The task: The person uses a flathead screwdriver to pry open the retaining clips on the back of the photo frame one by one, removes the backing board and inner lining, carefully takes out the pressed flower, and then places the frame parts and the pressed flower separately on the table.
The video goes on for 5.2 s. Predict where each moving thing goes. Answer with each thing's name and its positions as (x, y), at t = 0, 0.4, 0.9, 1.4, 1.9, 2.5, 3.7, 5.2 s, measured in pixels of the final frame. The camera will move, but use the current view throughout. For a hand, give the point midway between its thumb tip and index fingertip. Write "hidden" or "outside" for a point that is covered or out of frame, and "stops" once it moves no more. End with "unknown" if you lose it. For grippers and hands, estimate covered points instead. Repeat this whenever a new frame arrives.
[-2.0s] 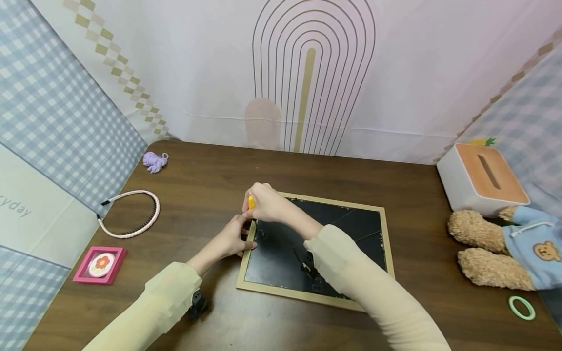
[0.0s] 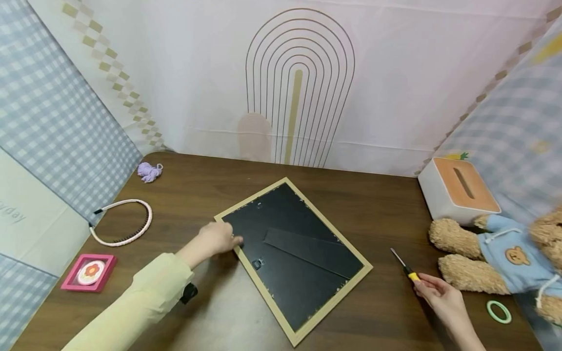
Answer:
yellow-handled screwdriver: (411, 274) (414, 301) (420, 306) (415, 307) stops
wooden photo frame: (292, 253) (292, 249) (281, 245) (279, 248) stops
black backing board with stand: (292, 253) (292, 249) (281, 245) (279, 248) (279, 249) (279, 248) (279, 235) (275, 233)
left hand: (239, 238) (242, 239) (237, 212) (243, 214) (240, 231) (238, 241) stops
right hand: (414, 276) (412, 299) (416, 308) (404, 281) (315, 250) (294, 252) (296, 236) (311, 226)

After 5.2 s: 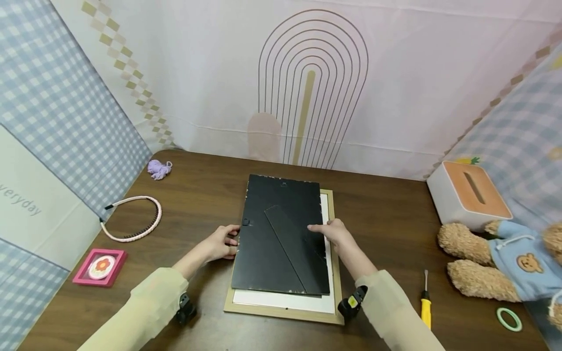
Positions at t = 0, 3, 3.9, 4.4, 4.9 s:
black backing board with stand: (283, 233) (383, 221) (398, 221) stops
right hand: (319, 227) (392, 213) (376, 227) (378, 227) (361, 219)

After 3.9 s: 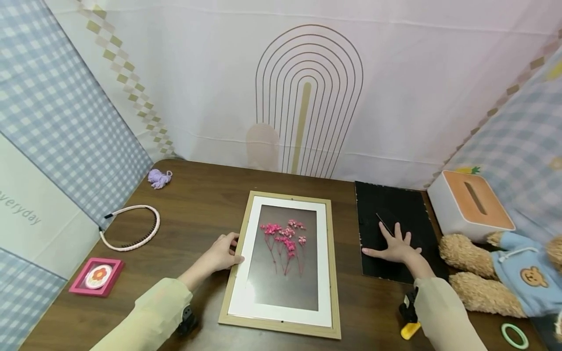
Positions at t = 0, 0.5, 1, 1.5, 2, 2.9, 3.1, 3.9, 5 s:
pale pink pressed flower sprig: (296, 233) (296, 233) (296, 233) (296, 233) (295, 232) (352, 249) (371, 271) (403, 298) (400, 298)
right hand: (374, 236) (376, 237) (359, 228) (305, 262) (302, 268) (356, 284) (378, 306) (421, 340) (357, 271)

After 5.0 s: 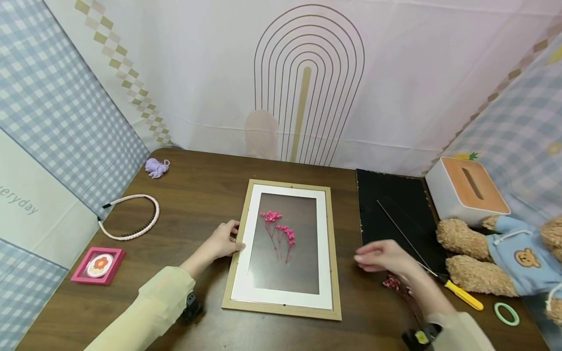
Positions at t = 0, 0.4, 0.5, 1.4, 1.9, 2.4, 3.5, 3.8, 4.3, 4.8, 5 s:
short bright pink pressed flower sprig: (290, 236) (290, 236) (289, 236) (289, 237) (288, 238) (333, 230) (397, 285) stops
small bright pink pressed flower sprig: (280, 227) (280, 227) (280, 227) (280, 227) (280, 227) (280, 227) (280, 227) (280, 227) (280, 227) (280, 227) (295, 218)
right hand: (357, 258) (299, 237) (295, 236) (292, 254) (295, 249) (334, 243) (401, 299) (402, 301) (379, 271) (302, 233) (294, 228)

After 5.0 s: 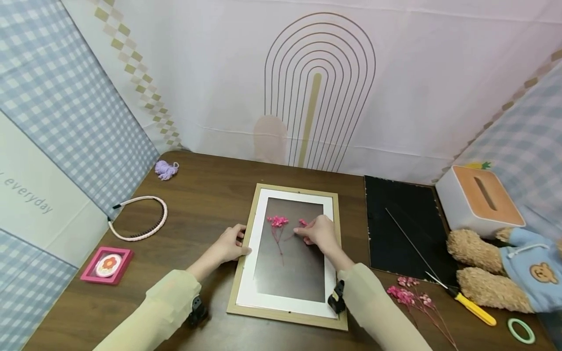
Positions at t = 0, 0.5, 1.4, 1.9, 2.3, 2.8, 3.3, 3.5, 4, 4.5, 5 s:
small bright pink pressed flower sprig: (302, 223) (289, 218) (329, 227) (374, 273) (391, 290) stops
long-stemmed bright pink pressed flower sprig: (278, 225) (278, 225) (278, 225) (278, 225) (278, 225) (278, 225) (278, 225) (275, 224) (277, 222) (318, 216) (362, 240)
right hand: (301, 234) (297, 232) (337, 241) (387, 289) (407, 304) (350, 259) (287, 241) (279, 242) (280, 244) (317, 238) (362, 263)

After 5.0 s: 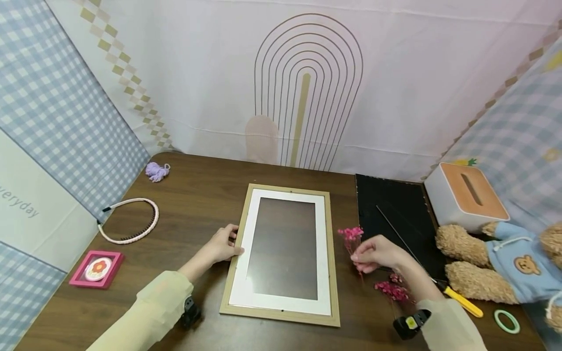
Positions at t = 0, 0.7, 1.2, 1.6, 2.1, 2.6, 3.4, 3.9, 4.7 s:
white mat lining: (281, 303) (281, 303) (281, 303) (281, 304) (284, 303) (290, 302) (291, 302) (292, 301) (292, 297)
long-stemmed bright pink pressed flower sprig: (351, 237) (378, 279) (387, 278) (387, 278) (387, 278) hidden hidden hidden hidden
left hand: (244, 240) (243, 240) (243, 240) (243, 240) (245, 240) (260, 240) (268, 302) (270, 299) (268, 297)
right hand: (353, 260) (387, 300) (349, 252) (331, 234) (332, 234) (338, 232) stops

